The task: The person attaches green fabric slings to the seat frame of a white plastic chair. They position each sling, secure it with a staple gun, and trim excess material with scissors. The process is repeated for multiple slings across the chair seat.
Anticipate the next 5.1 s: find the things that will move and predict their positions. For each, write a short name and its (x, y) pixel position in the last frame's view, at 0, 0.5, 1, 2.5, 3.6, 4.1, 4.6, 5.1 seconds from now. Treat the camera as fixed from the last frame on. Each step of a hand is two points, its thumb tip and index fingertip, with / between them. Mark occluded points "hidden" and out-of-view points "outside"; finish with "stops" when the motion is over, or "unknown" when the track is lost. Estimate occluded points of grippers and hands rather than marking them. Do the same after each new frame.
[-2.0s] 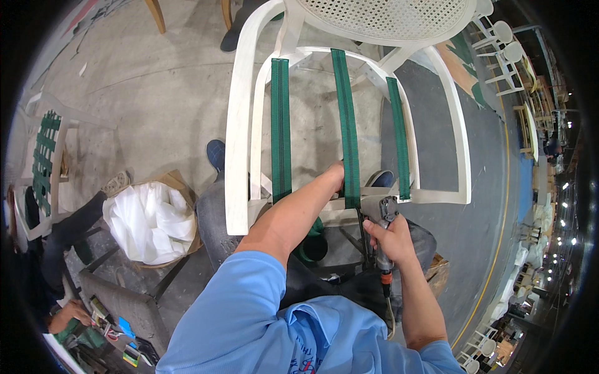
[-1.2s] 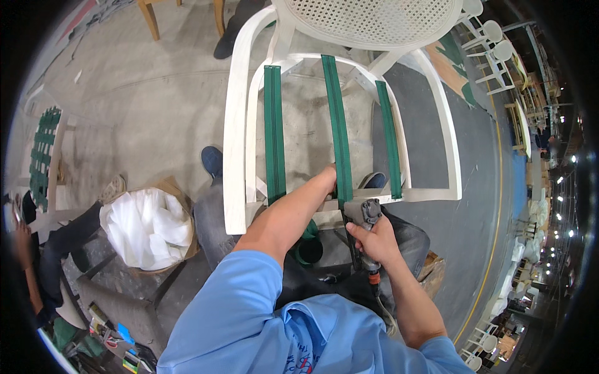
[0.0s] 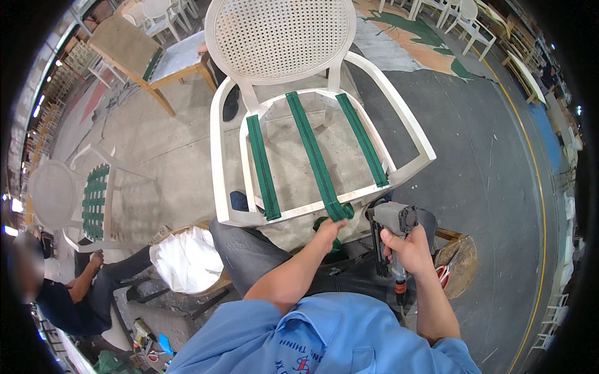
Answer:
gray pneumatic staple gun: (391, 232) (365, 210) (356, 206) (490, 269) (465, 275) (473, 271) (468, 278) (468, 278)
red-handled scissors: (444, 274) (444, 274) (444, 274) (444, 274) (444, 274) (444, 274) (376, 205) (364, 198)
long green webbing strap: (337, 215) (320, 206) (323, 205) (324, 206) (322, 212) (317, 200) stops
left hand: (350, 220)/(348, 215) (324, 182)/(330, 189) (331, 177)/(338, 185) (329, 196)/(328, 200) (326, 198)/(329, 206) (317, 182)/(326, 187) (320, 180)/(328, 183) (322, 182)/(330, 185)
right hand: (384, 229)/(386, 223) (356, 208)/(361, 214) (347, 207)/(353, 208) (494, 254)/(492, 258) (465, 273)/(474, 271) (449, 270)/(455, 259) (382, 215)/(380, 196) (374, 208)/(363, 196)

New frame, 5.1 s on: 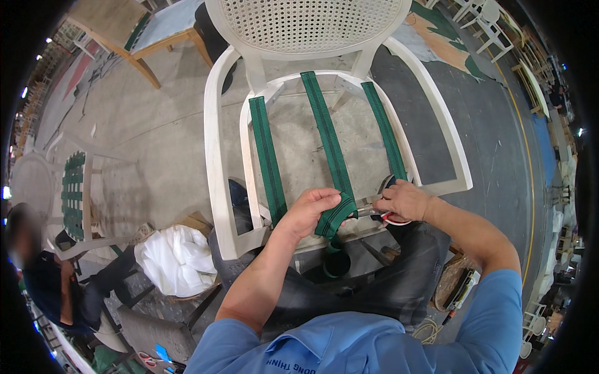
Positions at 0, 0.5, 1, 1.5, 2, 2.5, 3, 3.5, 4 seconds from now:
red-handled scissors: (379, 212) (432, 227) (446, 285) (443, 284) (445, 291) stops
long green webbing strap: (334, 217) (323, 200) (330, 214) (363, 231) (403, 258) (368, 251) (352, 220) (317, 194) (315, 183)
left hand: (338, 196)/(346, 198) (315, 184)/(320, 188) (330, 217)/(328, 213) (360, 219)/(361, 220) (393, 231)/(400, 226) (356, 251)/(359, 243) (198, 217)/(198, 205) (290, 155)/(297, 156) (296, 136)/(293, 131)
right hand: (387, 221)/(377, 207) (421, 237)/(432, 216) (442, 288)/(453, 282) (438, 287)/(454, 280) (367, 280)/(367, 259) (385, 254)/(372, 242) (352, 212)/(347, 200) (312, 172)/(308, 171) (309, 137)/(310, 127)

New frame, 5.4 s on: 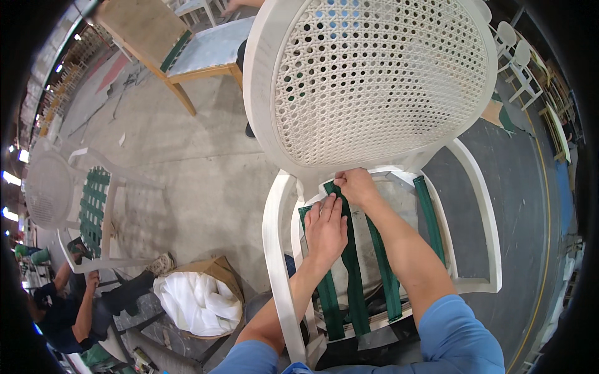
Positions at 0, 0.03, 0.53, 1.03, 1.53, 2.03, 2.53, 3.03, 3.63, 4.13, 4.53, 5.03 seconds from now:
gray pneumatic staple gun: hidden hidden hidden hidden (468, 350) (474, 365) (494, 362) (414, 265) (363, 198) (356, 197) (355, 198) (350, 198)
left hand: (342, 217)/(339, 198) (343, 217)/(339, 198) (342, 213)/(336, 189) (341, 212)/(336, 186) (324, 213)/(318, 186) (344, 209)/(340, 181) (343, 210)/(336, 182) (341, 209)/(335, 183) (343, 209)/(339, 184) (344, 208)/(339, 184) (344, 210)/(338, 186) (340, 208)/(337, 190)
right hand: (337, 180)/(338, 179) (337, 180)/(338, 179) (341, 179)/(343, 172) (490, 312)/(491, 310) (464, 348)/(466, 348) (474, 363)/(479, 357) (493, 350)/(500, 337) (413, 253)/(416, 236) (351, 192)/(354, 192) (347, 192)/(351, 189) (347, 192)/(352, 194) (343, 194)/(347, 193)

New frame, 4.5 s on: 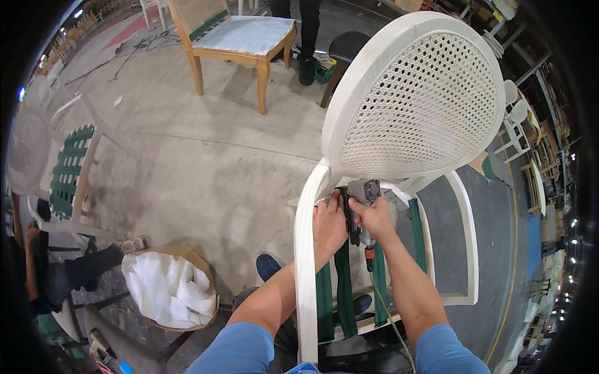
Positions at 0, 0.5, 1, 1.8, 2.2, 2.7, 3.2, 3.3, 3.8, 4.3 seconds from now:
white cane-back armchair: (386, 182) (386, 182) (386, 182) (386, 182) (386, 182) (386, 182) (402, 229) (411, 241) (425, 262) (415, 234)
gray pneumatic staple gun: (362, 205) (359, 205) (356, 205) (366, 205) (440, 292) outside (440, 370) (438, 372) (435, 372) outside
left hand: (341, 218)/(339, 195) (338, 215)/(337, 197) (336, 213)/(337, 207) (339, 210)/(338, 203) (338, 211)/(331, 189) (331, 219)/(331, 196) (273, 273)/(280, 261) (272, 295)/(282, 286) (303, 338)/(295, 323) (303, 334)/(297, 317)
right hand: (349, 201)/(352, 203) (346, 201)/(349, 202) (343, 204)/(347, 202) (354, 200)/(359, 202) (433, 289)/(435, 283) outside (442, 360)/(438, 360) (441, 362)/(437, 363) (434, 366)/(437, 370) (460, 291)/(467, 283)

